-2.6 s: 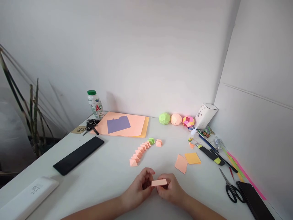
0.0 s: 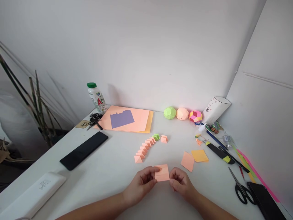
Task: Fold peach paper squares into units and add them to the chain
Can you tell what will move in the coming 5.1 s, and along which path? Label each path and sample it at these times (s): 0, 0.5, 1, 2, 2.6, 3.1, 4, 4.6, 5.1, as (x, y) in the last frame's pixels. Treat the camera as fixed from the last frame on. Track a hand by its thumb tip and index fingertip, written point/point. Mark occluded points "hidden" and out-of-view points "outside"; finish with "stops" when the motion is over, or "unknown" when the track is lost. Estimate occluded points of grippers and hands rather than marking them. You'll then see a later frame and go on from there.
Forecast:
peach paper square: (162, 173) (162, 173) (163, 181) (161, 185) (161, 184) (161, 186) (159, 179) (162, 183) (162, 183)
left hand: (158, 179)/(161, 171) (158, 180)/(161, 172) (160, 182)/(162, 184) (160, 181)/(157, 182) (160, 184)/(164, 173) (161, 186)/(166, 177) (159, 183)/(163, 177) (161, 182)/(167, 185) (159, 181)/(168, 179)
right hand: (169, 181)/(173, 182) (169, 181)/(169, 173) (167, 180)/(169, 185) (165, 184)/(171, 188) (165, 181)/(168, 187) (164, 183)/(167, 185) (165, 181)/(163, 178) (165, 182)/(164, 184) (166, 181)/(167, 183)

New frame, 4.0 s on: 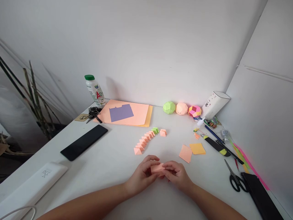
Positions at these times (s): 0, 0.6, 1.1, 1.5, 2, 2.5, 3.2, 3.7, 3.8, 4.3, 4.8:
peach paper square: (158, 169) (161, 173) (161, 173) (160, 169) (160, 173) (159, 173) (159, 172) (161, 173) stops
left hand: (158, 172)/(162, 167) (160, 171)/(166, 174) (158, 170)/(166, 169) (156, 169)/(165, 162) (161, 173)/(165, 164) (161, 179)/(163, 164) (158, 175)/(162, 164) (160, 179)/(167, 166) (160, 179)/(167, 166) (158, 176)/(164, 166) (160, 177)/(167, 171)
right hand: (163, 170)/(162, 168) (164, 172)/(163, 174) (165, 171)/(165, 173) (165, 168)/(165, 167) (164, 172)/(163, 168) (164, 172)/(163, 166) (163, 172)/(166, 177) (165, 172)/(167, 175) (164, 172)/(168, 175) (164, 172)/(169, 178) (164, 171)/(170, 176)

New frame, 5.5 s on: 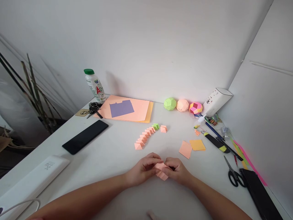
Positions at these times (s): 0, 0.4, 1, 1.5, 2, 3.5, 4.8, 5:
left hand: (157, 169)/(163, 162) (159, 169)/(166, 163) (161, 169)/(164, 165) (161, 167)/(164, 167) (162, 168)/(163, 174) (161, 169)/(155, 178) (162, 166)/(163, 170) (162, 166)/(162, 170)
right hand: (163, 169)/(175, 171) (164, 168)/(173, 173) (164, 167)/(167, 172) (165, 165)/(166, 163) (164, 164)/(165, 165) (166, 164)/(166, 167) (164, 167)/(160, 164) (164, 167)/(159, 165)

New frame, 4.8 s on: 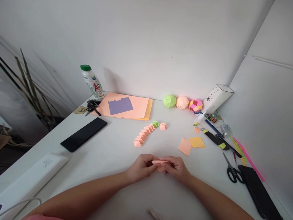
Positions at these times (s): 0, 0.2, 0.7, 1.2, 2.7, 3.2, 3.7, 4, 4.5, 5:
left hand: (161, 163)/(162, 167) (161, 163)/(161, 167) (160, 162)/(158, 167) (159, 161)/(156, 167) (157, 160)/(155, 162) (157, 165)/(155, 167) (159, 164)/(156, 168) (159, 166)/(155, 170) (156, 163)/(152, 165) (155, 158)/(152, 162)
right hand: (163, 164)/(159, 162) (164, 164)/(158, 162) (163, 163)/(159, 164) (164, 162)/(160, 165) (163, 161)/(161, 164) (162, 162)/(162, 167) (163, 163)/(162, 166) (165, 166)/(165, 168) (168, 158)/(169, 161) (166, 158)/(168, 162)

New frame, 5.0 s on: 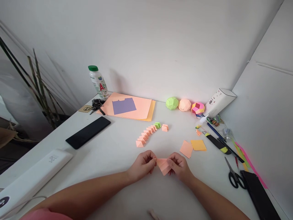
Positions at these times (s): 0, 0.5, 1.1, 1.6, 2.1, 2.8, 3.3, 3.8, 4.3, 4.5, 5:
left hand: (157, 159)/(154, 163) (158, 156)/(157, 156) (159, 161)/(157, 158) (157, 161)/(159, 160) (159, 164)/(164, 158) (161, 164)/(164, 167) (160, 163)/(162, 170) (160, 165)/(162, 171) (161, 165)/(160, 172) (161, 165)/(161, 171) (161, 165)/(162, 171)
right hand: (168, 159)/(169, 164) (168, 158)/(168, 160) (166, 161)/(166, 159) (163, 166)/(163, 162) (164, 166)/(169, 169) (165, 164)/(168, 168) (165, 163)/(166, 161) (166, 162)/(166, 163) stops

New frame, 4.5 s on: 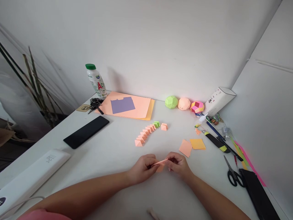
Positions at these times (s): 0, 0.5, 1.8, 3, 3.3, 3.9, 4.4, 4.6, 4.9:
right hand: (165, 161)/(167, 163) (166, 161)/(167, 163) (170, 155)/(169, 162) (165, 163)/(161, 162) stops

